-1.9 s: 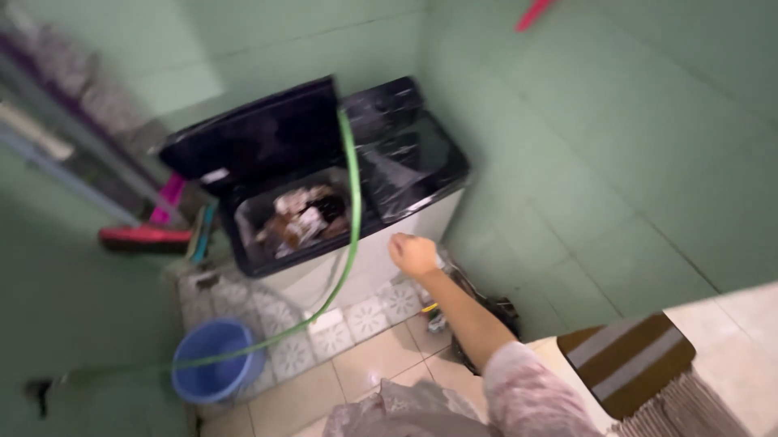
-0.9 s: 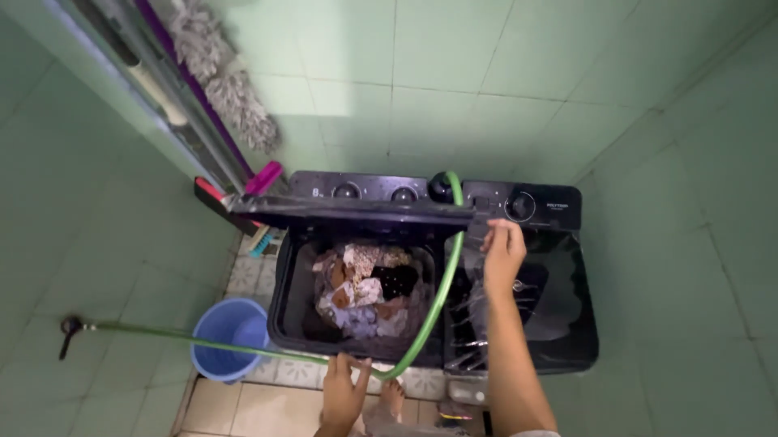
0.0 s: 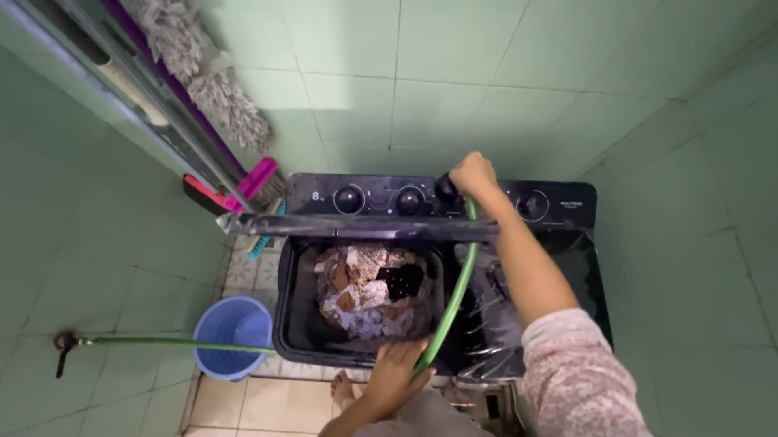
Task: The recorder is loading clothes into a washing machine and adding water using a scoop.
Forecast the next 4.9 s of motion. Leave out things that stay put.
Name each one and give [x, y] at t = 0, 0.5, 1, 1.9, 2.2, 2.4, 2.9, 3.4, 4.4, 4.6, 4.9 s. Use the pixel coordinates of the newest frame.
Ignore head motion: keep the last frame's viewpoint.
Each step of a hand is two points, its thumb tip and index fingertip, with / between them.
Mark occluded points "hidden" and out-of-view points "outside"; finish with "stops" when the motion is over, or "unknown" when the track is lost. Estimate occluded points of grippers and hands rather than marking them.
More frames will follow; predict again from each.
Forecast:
green water hose: [383, 367] [362, 376] [345, 396] [359, 393] [361, 390] [365, 389] [369, 390] [382, 385] [437, 354] [438, 358] [410, 395]
left hand: [431, 372]/[426, 340] [425, 350]/[419, 332] [420, 370]/[415, 345] [437, 364]/[432, 340] [439, 365]/[434, 340] [438, 368]/[433, 343] [436, 357]/[430, 335] [429, 354]/[424, 334] [438, 361]/[435, 341] [440, 365]/[439, 342] [406, 408]/[410, 384]
right hand: [458, 174]/[459, 180] [447, 180]/[453, 177] [438, 194]/[447, 198] [448, 199]/[445, 183] [458, 194]/[466, 197] [458, 193]/[472, 199] [442, 195]/[457, 185] [441, 195]/[459, 186] [471, 150]/[498, 172] [522, 136]/[533, 165] [600, 247]/[584, 267]

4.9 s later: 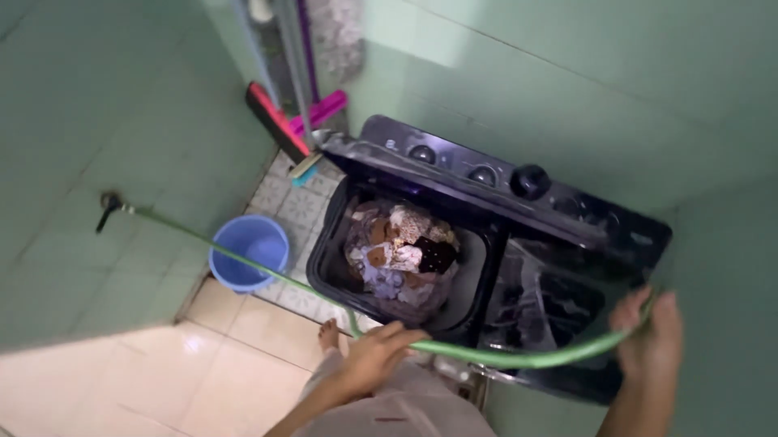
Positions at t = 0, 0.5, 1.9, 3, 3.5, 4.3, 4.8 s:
green water hose: [413, 345] [325, 354] [323, 277] [317, 273] stops
left hand: [410, 354]/[423, 335] [313, 364]/[323, 344] [177, 244]/[168, 250] [186, 258]/[184, 264] [187, 258]/[185, 265] [186, 257]/[185, 259] [181, 263]/[180, 265]
right hand: [673, 295]/[643, 306] [394, 336]/[388, 323] [361, 299]/[364, 301] [349, 271]/[361, 262] [345, 264]/[360, 258] [342, 266]/[354, 261] [347, 267]/[359, 257]

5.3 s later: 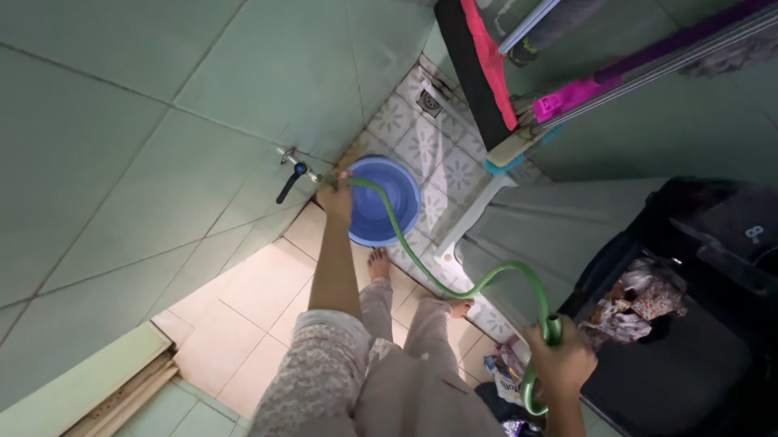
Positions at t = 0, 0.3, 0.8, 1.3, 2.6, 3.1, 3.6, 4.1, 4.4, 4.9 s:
green water hose: [477, 289] [475, 284] [477, 281] [463, 282] [443, 277] [446, 304] [457, 295] [477, 249] [494, 227] [762, 1]
left hand: [343, 172]/[342, 172] [330, 180]/[331, 177] [331, 173]/[330, 171] [374, 172]/[369, 172] [415, 165]/[407, 153] [429, 172]/[422, 162] [435, 182]/[420, 156] [387, 247]/[408, 242] [397, 231]/[400, 218] [483, 135]/[481, 115]
right hand: [532, 323]/[548, 325] [528, 326]/[542, 325] [532, 328]/[550, 323] [517, 324]/[535, 324] [517, 409]/[522, 380] outside outside outside outside outside

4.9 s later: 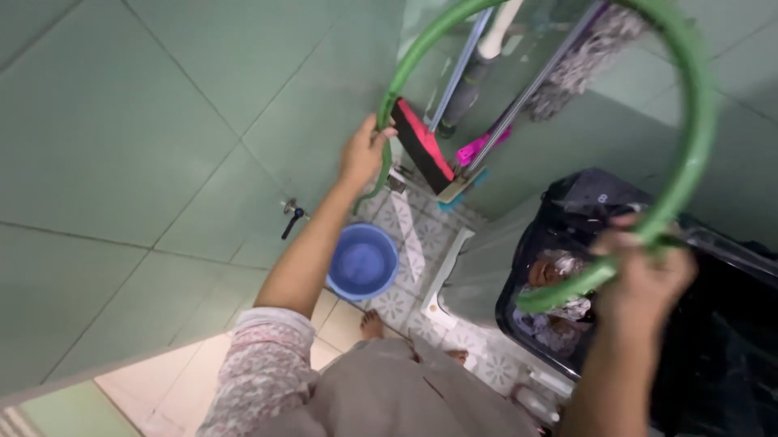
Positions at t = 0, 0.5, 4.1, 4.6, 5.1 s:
green water hose: [450, 18] outside outside outside outside
left hand: [392, 132]/[389, 124] [386, 13]/[391, 3] outside [341, 223]/[354, 199] [341, 213]/[356, 191]
right hand: [621, 237]/[623, 233] [489, 209]/[492, 197] outside unknown

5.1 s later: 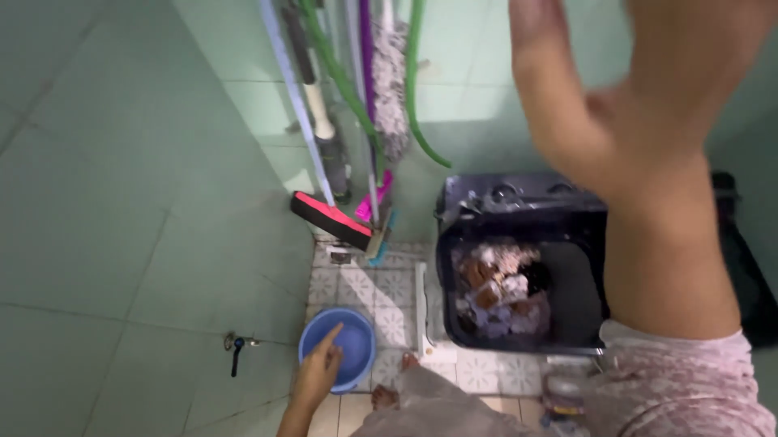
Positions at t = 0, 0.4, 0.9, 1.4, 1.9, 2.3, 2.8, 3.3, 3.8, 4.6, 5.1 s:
black spin tub lid: [744, 273] [744, 273] [744, 273] outside outside outside outside stops
translucent round hinged inner lid: hidden hidden hidden hidden hidden outside outside [726, 313] [770, 292] [739, 249] [684, 271]
left hand: [339, 349]/[338, 321] [390, 331]/[393, 306] [575, 351]/[576, 325] [680, 419]/[696, 362] [775, 356]/outside outside [753, 288]/outside [666, 382]/[682, 353] [709, 346]/[738, 303] [685, 288]/[721, 249] [650, 352]/[648, 322]

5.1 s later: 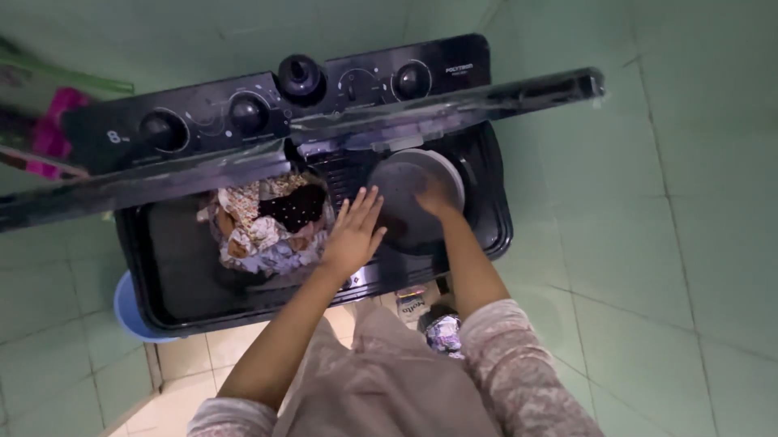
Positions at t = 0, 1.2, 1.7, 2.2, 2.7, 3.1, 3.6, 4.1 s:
grey perforated spin cover disc: hidden hidden hidden hidden hidden hidden [420, 166] [419, 182]
left hand: [384, 229]/[380, 198] [375, 225]/[373, 198] [377, 222]/[375, 196] [377, 217]/[375, 194] [376, 222]/[375, 204] [377, 213]/[380, 180] [377, 208]/[377, 178] [346, 192]/[363, 182]
right hand: [414, 189]/[421, 169] [420, 212]/[426, 186] [437, 238]/[442, 212] [445, 246]/[448, 222] [411, 182]/[414, 163] [418, 180]/[424, 166] [444, 200]/[445, 187] [453, 229]/[461, 218]

